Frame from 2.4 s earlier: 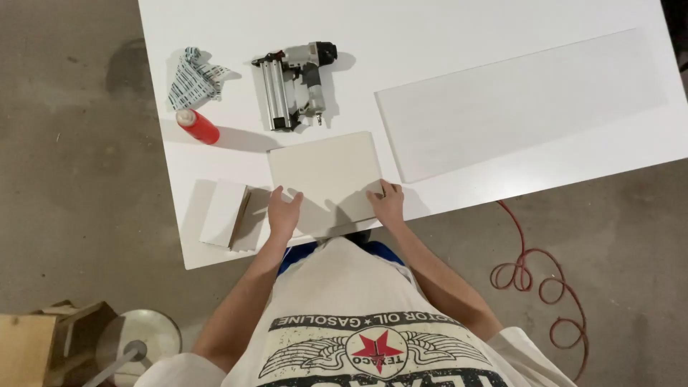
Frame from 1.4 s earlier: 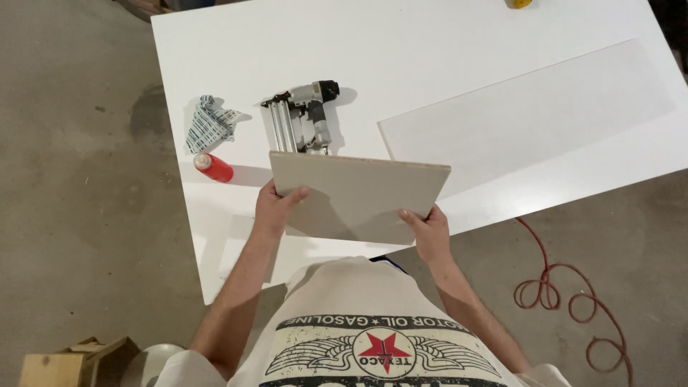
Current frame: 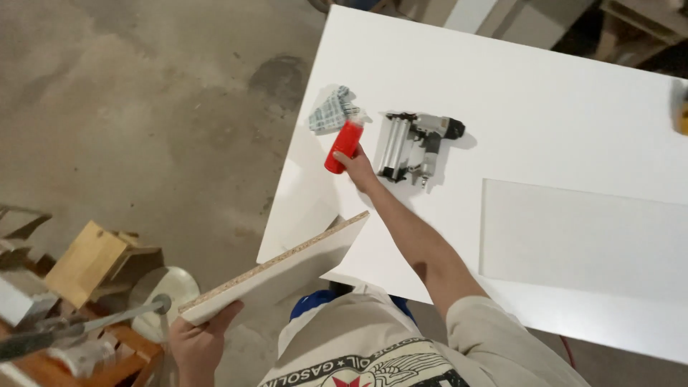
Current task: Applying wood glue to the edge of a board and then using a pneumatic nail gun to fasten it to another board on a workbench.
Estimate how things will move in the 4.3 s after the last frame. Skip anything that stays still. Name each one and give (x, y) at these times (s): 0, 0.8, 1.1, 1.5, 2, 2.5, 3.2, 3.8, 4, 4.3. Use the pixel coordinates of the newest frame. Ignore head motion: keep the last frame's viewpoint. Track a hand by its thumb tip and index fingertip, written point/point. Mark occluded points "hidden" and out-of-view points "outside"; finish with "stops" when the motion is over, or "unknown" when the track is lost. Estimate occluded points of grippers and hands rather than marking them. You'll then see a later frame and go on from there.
small off-white chipboard panel: (282, 274) (438, 234) (442, 220) (450, 232) (489, 271) (488, 264) stops
red glue bottle: (344, 146) (652, 384) (622, 383) (551, 330) outside (667, 268) (660, 264) (657, 262) (656, 262) (662, 269)
left hand: (236, 305)/(227, 298) (389, 228)/(381, 217) (395, 218)/(386, 205) (410, 231)/(398, 217) (450, 253)/(434, 241) (455, 252)/(445, 239) (453, 255)/(444, 242) (450, 253)/(439, 242) stops
right hand: (336, 154)/(341, 142) (586, 383)/(664, 364) (583, 361)/(628, 343) (501, 316)/(542, 308) (594, 267)/(659, 228) (568, 247)/(636, 213) (576, 239)/(633, 214) (575, 234)/(629, 213) (575, 237)/(630, 215) (583, 242)/(638, 224)

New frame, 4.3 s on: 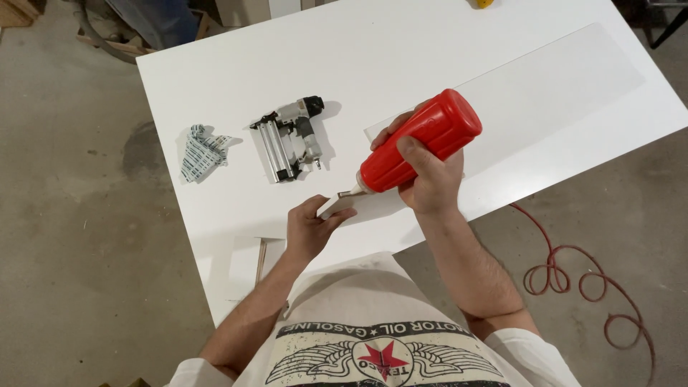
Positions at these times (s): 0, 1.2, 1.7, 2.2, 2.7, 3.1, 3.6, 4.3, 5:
small off-white chipboard panel: (385, 202) (380, 204) (372, 201) (369, 202) (367, 202) (366, 201) (365, 202) (210, 247) (134, 345)
red glue bottle: (420, 142) (466, 144) (482, 145) (497, 145) (512, 145) (524, 145) (533, 148) (329, 195) (241, 192)
left hand: (350, 212)/(337, 210) (341, 216)/(324, 216) (339, 218)/(322, 224) (335, 222)/(321, 224) (339, 220)/(323, 221) (329, 222)/(315, 224) (332, 222)/(320, 218) (184, 287)/(166, 315) outside
right hand: (394, 148)/(422, 110) (441, 144)/(468, 119) (458, 142)/(485, 120) (473, 138)/(501, 121) (490, 136)/(516, 123) (503, 135)/(530, 125) (512, 134)/(540, 127) (330, 178)/(321, 199) (251, 175)/(241, 205)

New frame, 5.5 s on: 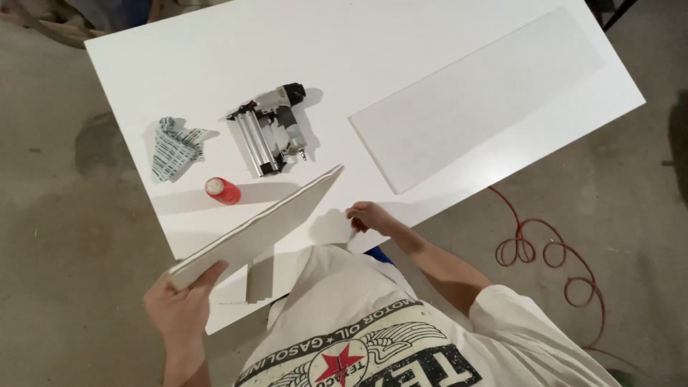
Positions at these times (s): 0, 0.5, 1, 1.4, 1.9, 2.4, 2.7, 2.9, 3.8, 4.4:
small off-white chipboard panel: (263, 229) (341, 200) (333, 213) (326, 214) (325, 221) stops
long white board: (478, 99) (478, 99) (478, 99) (478, 99) (478, 99) (493, 86) (495, 86) (496, 85) (495, 101) (495, 101)
left hand: (222, 265)/(201, 266) (317, 203)/(304, 207) (307, 210)/(285, 223) (299, 213)/(279, 221) (346, 200)/(332, 194) (408, 194)/(398, 195) (410, 190)/(397, 195) (416, 187)/(403, 193) (434, 151)/(439, 142) (417, 203)/(406, 204)
right hand: (347, 212)/(350, 221) (391, 190)/(401, 183) (374, 193)/(377, 180) (362, 191)/(370, 181) (383, 169)/(383, 168) (375, 107)/(370, 106) (370, 112)/(367, 113) (378, 117)/(374, 115) (439, 179)/(430, 145) (424, 141)/(420, 139)

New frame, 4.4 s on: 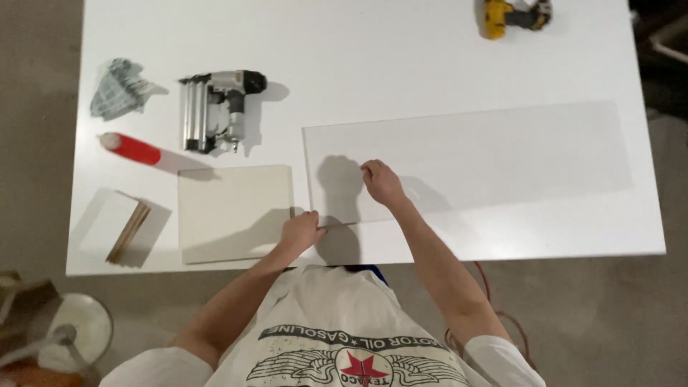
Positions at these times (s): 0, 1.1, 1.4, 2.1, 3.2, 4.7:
red air hose: (495, 306) (495, 306) (495, 306) (495, 306) (495, 306) (517, 357)
left hand: (323, 232)/(313, 229) (322, 229)/(311, 227) (304, 238)/(288, 248) (401, 297)/(389, 288) (440, 226)/(436, 228) (558, 318)/(544, 315)
right hand: (364, 174)/(362, 170) (295, 126)/(305, 128) (224, 116)/(246, 115) (451, 292)/(443, 292) (472, 280)/(468, 283) (529, 347)/(528, 347)

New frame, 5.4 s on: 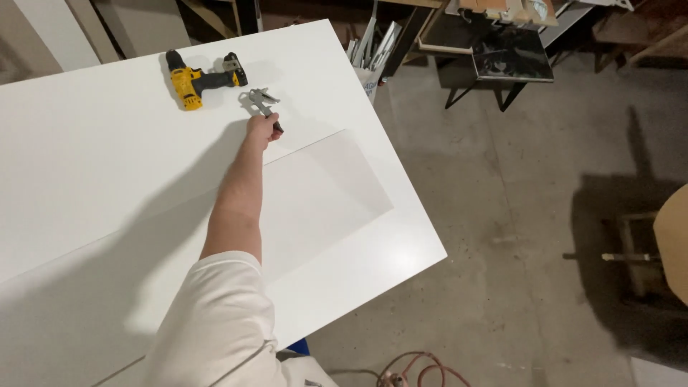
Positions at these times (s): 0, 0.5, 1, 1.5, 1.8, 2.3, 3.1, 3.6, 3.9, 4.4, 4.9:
red air hose: (402, 383) (392, 350) outside outside outside outside outside outside outside outside outside
left hand: (276, 113)/(276, 123) (264, 130)/(270, 138) outside outside outside outside outside outside outside unknown

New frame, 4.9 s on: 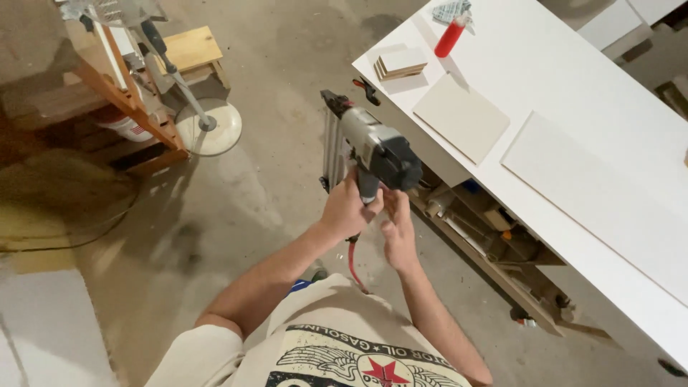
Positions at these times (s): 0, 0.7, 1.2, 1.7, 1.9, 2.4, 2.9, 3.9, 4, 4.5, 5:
pneumatic nail gun: (365, 159) (315, 174) (238, 134) (282, 140) (311, 156) (387, 166) (372, 74) (347, 84) (346, 85) (346, 90) (340, 103)
red air hose: (354, 269) (335, 254) (240, 189) (256, 179) (322, 230) (407, 218) (396, 96) (379, 142) (379, 142) (378, 148) (376, 157)
small brown wood block: hidden hidden outside outside (179, 103) (378, 91) (364, 74) stops
left hand: (385, 191)/(373, 182) (242, 194)/(239, 199) outside outside (182, 119)/(177, 110) (371, 98)/(376, 87) (359, 73)/(368, 74) stops
right hand: (386, 223)/(381, 191) (300, 182)/(311, 199) (216, 143)/(226, 133) (260, 146)/(275, 144) (295, 160)/(305, 165) (371, 165)/(371, 177) (357, 68)/(361, 81) (334, 75)/(335, 89) (332, 75)/(336, 84) (342, 80)/(337, 88) (335, 95)/(339, 101)

